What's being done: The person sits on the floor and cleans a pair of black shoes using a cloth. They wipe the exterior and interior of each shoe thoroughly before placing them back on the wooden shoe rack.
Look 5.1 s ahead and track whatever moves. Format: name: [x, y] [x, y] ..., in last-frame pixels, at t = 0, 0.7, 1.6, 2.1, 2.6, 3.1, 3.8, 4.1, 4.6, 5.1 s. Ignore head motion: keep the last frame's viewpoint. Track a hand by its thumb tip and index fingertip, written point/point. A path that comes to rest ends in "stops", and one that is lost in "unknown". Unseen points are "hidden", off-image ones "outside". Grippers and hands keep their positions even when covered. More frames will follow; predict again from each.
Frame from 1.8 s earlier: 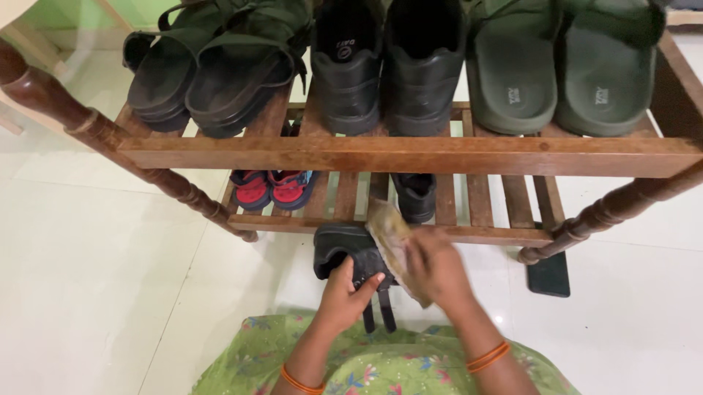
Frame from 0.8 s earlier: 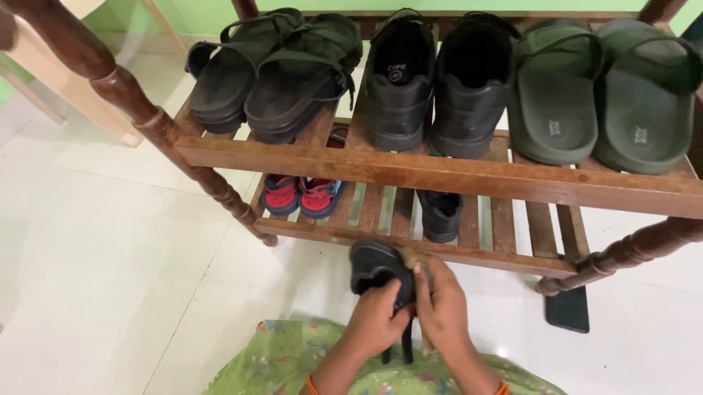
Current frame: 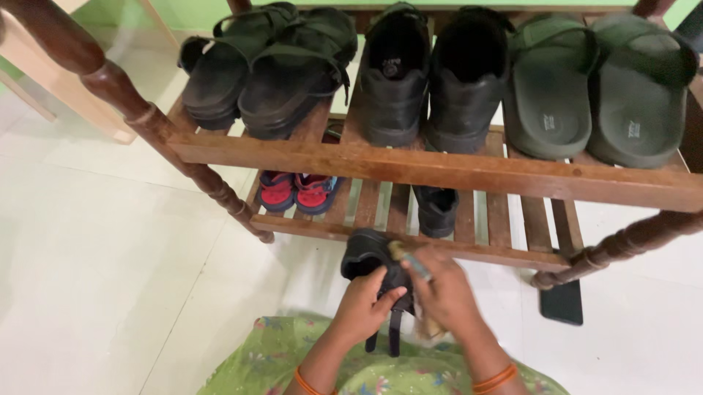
black shoe with velcro straps: [377, 264] [372, 245] [418, 251] [395, 246] [367, 233] [406, 244] [381, 253] [385, 237] [360, 243] [390, 253]
beige and blue cloth: [417, 287] [413, 280] [461, 236] [427, 259] [392, 287] [428, 307] [451, 313] [399, 262] [420, 318] [442, 309]
left hand: [404, 291]/[390, 284] [345, 251]/[345, 241] [394, 273]/[409, 260] [375, 259]/[396, 255] [350, 262]/[367, 250] [352, 261]/[366, 250] [372, 258]/[378, 247] [384, 268]/[385, 254] [338, 251]/[350, 238] [374, 266]/[380, 248]
right hand: [412, 268]/[412, 258] [420, 282]/[410, 255] [441, 254]/[459, 216] [426, 265]/[426, 238] [382, 307]/[394, 254] [433, 267]/[445, 232] [442, 269]/[441, 265] [397, 266]/[421, 233] [420, 291]/[409, 275] [414, 265]/[419, 251]

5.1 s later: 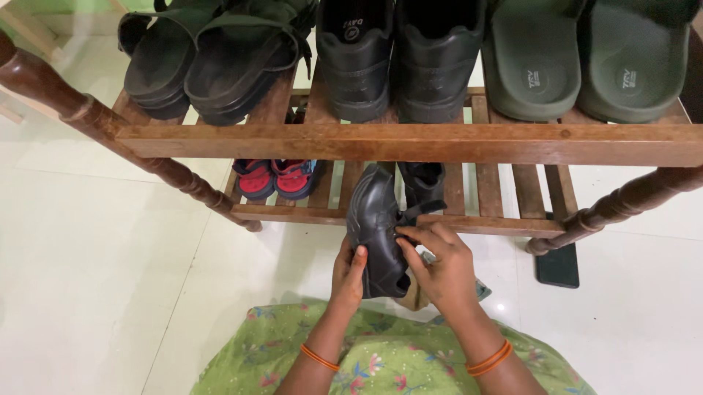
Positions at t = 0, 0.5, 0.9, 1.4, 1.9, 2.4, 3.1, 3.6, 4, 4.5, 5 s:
black shoe with velcro straps: [377, 232] [381, 234] [365, 227] [355, 224] [360, 231] [359, 201] [317, 209] [350, 228] [387, 251] [389, 274] [404, 290]
beige and blue cloth: [423, 292] [423, 292] [423, 292] [423, 292] [414, 301] [373, 231] [337, 253] [373, 270] [439, 232] [409, 241] [389, 239]
left hand: [360, 247]/[366, 227] [367, 252]/[367, 228] [342, 237]/[353, 218] [331, 233]/[346, 215] [329, 239]/[345, 221] [349, 251]/[358, 230] [308, 236]/[335, 220] [321, 232]/[360, 219] [349, 244]/[389, 242] [362, 253]/[383, 242] [387, 276]/[387, 248]
right hand: [400, 244]/[403, 229] [405, 245]/[410, 240] [485, 215]/[483, 213] [471, 245]/[475, 243] [420, 298]/[419, 284] [366, 267]/[364, 228] [343, 315]/[314, 285] [387, 270]/[388, 244] [427, 235]/[428, 218] [419, 258]/[413, 239] [388, 271]/[376, 256]

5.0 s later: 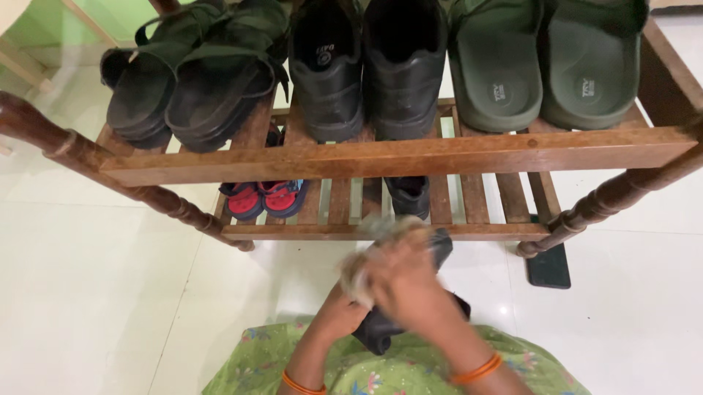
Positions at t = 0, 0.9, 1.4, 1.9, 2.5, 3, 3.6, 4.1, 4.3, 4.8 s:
black shoe with velcro straps: [398, 302] [371, 253] [315, 244] [364, 248] [339, 235] [346, 235] [329, 240] [361, 276] [380, 244] [373, 235]
beige and blue cloth: [373, 252] [413, 234] [355, 294] [423, 297] [370, 244] [370, 248] [411, 246] [390, 243] [415, 225] [406, 237]
left hand: [380, 289]/[378, 261] [341, 253]/[371, 250] [287, 250]/[310, 232] [301, 261]/[303, 225] [343, 269]/[301, 235] [356, 277]/[314, 236] [277, 273]/[255, 233] [308, 243]/[323, 224] [329, 260]/[342, 257] [362, 276]/[360, 268]
right hand: [379, 283]/[366, 269] [409, 250]/[415, 222] [364, 291]/[361, 263] [418, 239]/[412, 232] [362, 284]/[356, 264] [361, 290]/[343, 270] [421, 237]/[415, 222] [388, 276]/[377, 253] [399, 251]/[405, 228] [375, 271]/[408, 226]

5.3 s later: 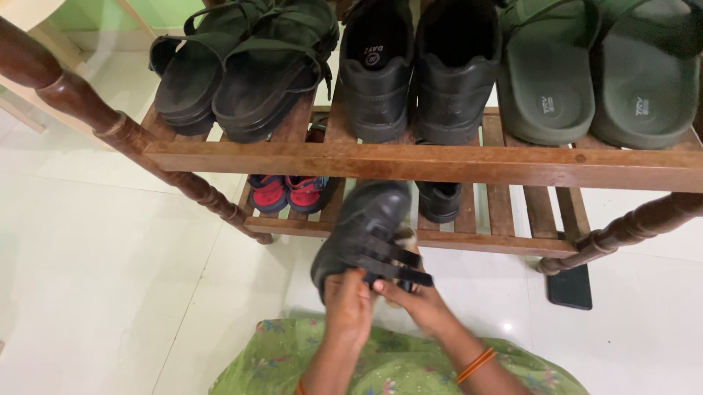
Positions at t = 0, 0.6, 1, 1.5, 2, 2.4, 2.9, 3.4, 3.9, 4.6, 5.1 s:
black shoe with velcro straps: [362, 239] [349, 266] [380, 262] [379, 261] [372, 240] [373, 239] [394, 248] [403, 273] [381, 263] [375, 242] [397, 242]
beige and blue cloth: [406, 244] [413, 233] [437, 232] [429, 236] [408, 257] [418, 242] [451, 237] [354, 265] [367, 249] [422, 252] [431, 255]
left hand: [359, 271]/[359, 266] [377, 280]/[380, 268] [399, 281]/[396, 272] [386, 273]/[383, 263] [351, 262]/[361, 240] [346, 261]/[361, 241] [378, 275]/[377, 243] [409, 304]/[407, 280] [393, 295]/[395, 267] [357, 256]/[362, 237] [367, 261]/[385, 242]
right hand: [384, 289]/[388, 272] [391, 281]/[374, 264] [450, 243]/[440, 224] [436, 246]/[421, 227] [411, 269]/[411, 249] [402, 271]/[410, 235] [444, 251]/[457, 221] [370, 300]/[353, 283] [374, 301]/[361, 282] [410, 260]/[417, 241] [417, 262]/[407, 232]

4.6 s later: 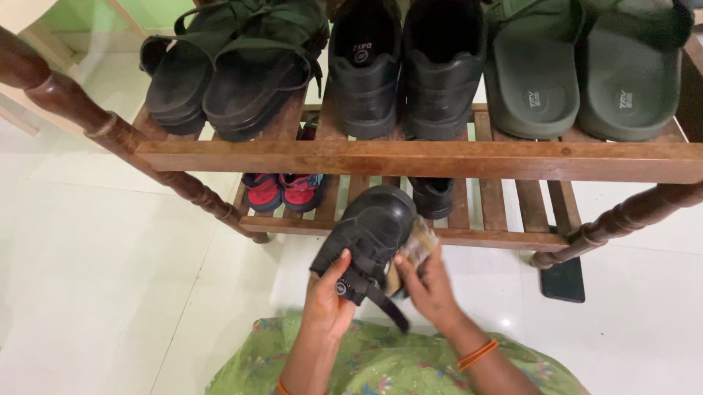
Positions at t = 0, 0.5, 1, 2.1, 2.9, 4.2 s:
black shoe with velcro straps: [366, 241] [388, 241] [397, 249] [337, 245] [401, 272] [386, 260]
beige and blue cloth: [413, 250] [422, 253] [434, 214] [385, 250] [450, 235] [428, 219]
left hand: [348, 257]/[353, 237] [357, 261]/[375, 242] [398, 291]/[393, 297] [313, 256]/[337, 236] [376, 277]/[389, 264] [380, 291]/[377, 291]
right hand: [401, 259]/[408, 239] [408, 261]/[398, 231] [415, 241]/[421, 226] [364, 294]/[391, 251] [459, 222]/[437, 217] [440, 237]/[425, 222]

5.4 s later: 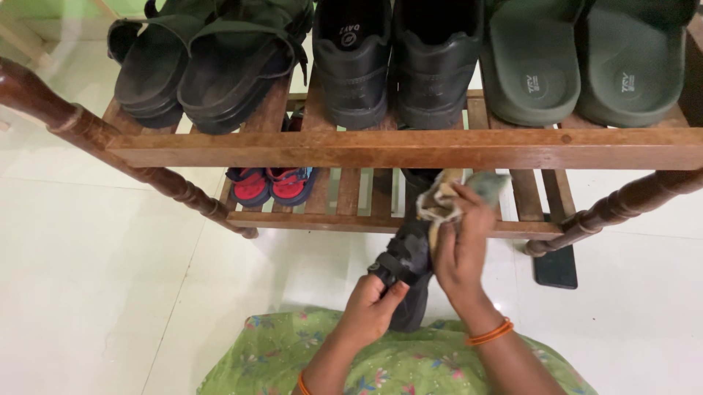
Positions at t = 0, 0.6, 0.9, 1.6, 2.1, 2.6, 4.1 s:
black shoe with velcro straps: [409, 263] [343, 204] [386, 240] [385, 245] [365, 225] [367, 230] [405, 262]
beige and blue cloth: [453, 200] [372, 244] [440, 238] [453, 207] [390, 236] [406, 243] [481, 199]
left hand: [401, 284]/[405, 282] [353, 249]/[354, 224] [378, 279]/[372, 235] [382, 275]/[365, 247] [368, 263]/[334, 229] [362, 257]/[334, 226] [380, 300]/[372, 256]
right hand: [452, 225]/[448, 200] [364, 280]/[375, 228] [423, 259]/[423, 219] [436, 230]/[443, 193] [378, 257]/[382, 215] [413, 250]/[415, 241] [474, 200]/[470, 191]

